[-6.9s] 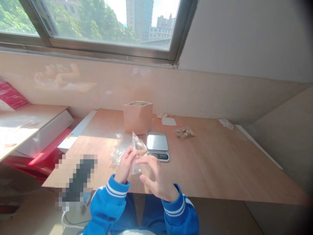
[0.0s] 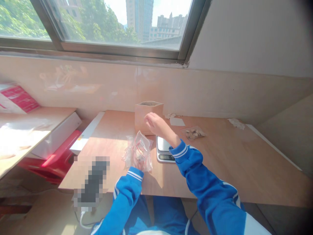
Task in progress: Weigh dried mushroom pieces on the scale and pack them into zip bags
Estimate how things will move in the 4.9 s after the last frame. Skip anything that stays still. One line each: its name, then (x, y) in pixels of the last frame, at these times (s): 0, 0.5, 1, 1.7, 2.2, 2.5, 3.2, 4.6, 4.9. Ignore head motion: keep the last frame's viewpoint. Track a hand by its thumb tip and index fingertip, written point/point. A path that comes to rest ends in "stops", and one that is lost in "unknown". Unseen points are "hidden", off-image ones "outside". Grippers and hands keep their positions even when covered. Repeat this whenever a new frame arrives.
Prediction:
clear zip bag with red seal: (142, 151) (143, 151) (141, 151) (147, 152) (151, 151) (147, 152) (140, 155) (135, 155) (135, 155)
clear zip bag with red seal: (195, 134) (195, 134) (195, 134) (195, 134) (195, 134) (195, 134) (196, 134) (157, 160) (158, 160)
dried mushroom pieces: (140, 157) (144, 131) (149, 100) hidden hidden hidden hidden hidden hidden
left hand: (135, 146)/(140, 142) (135, 145)/(146, 143) (133, 146)/(137, 140) unknown
right hand: (147, 122)/(144, 125) (141, 156)/(138, 156) (149, 102)/(148, 101) (148, 137)/(148, 134) (155, 150)/(157, 141) (159, 153)/(157, 150) (190, 138)/(192, 135) (158, 153)/(156, 152) (158, 157)/(155, 158)

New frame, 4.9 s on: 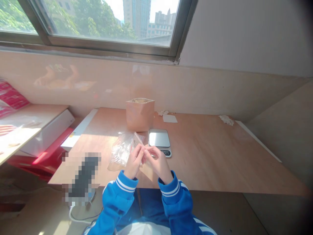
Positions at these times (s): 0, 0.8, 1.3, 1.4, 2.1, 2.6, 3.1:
right hand: (145, 150)/(143, 152) (152, 150)/(149, 153) (148, 150)/(147, 152) (149, 150)/(147, 152) (149, 149)/(147, 152) (147, 150)/(148, 153) (152, 149)/(153, 152)

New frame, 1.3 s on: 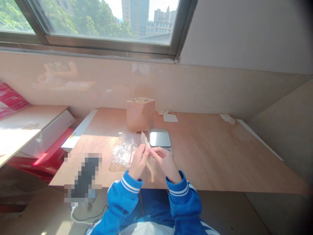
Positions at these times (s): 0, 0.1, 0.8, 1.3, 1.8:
right hand: (150, 151)/(148, 152) (151, 150)/(149, 153) (151, 149)/(149, 152) (148, 150)/(149, 153) (154, 149)/(155, 152)

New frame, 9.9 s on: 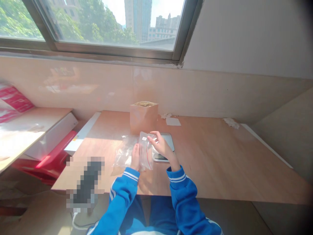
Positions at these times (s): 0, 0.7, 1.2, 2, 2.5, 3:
clear zip bag with red seal: (145, 151) (134, 153) (135, 153) stops
left hand: (141, 145)/(142, 147) (121, 149)/(115, 143) (137, 152)/(136, 148) (136, 153)/(136, 147) (138, 130)/(139, 126) (138, 107)/(137, 106)
right hand: (150, 135)/(150, 134) (175, 150)/(170, 148) (184, 160)/(181, 158) (195, 156)/(190, 155) (195, 160)/(191, 159) (196, 160)/(192, 159)

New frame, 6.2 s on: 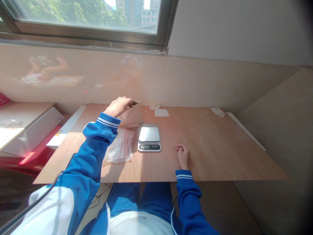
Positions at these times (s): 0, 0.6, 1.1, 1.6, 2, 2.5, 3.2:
dried mushroom pieces: (130, 105) (143, 120) (151, 129) stops
left hand: (128, 108)/(132, 107) (139, 96)/(141, 96) (152, 123)/(151, 125) (134, 95)/(135, 91) (132, 100)/(131, 105) (133, 112)/(135, 111) (133, 112)/(135, 110)

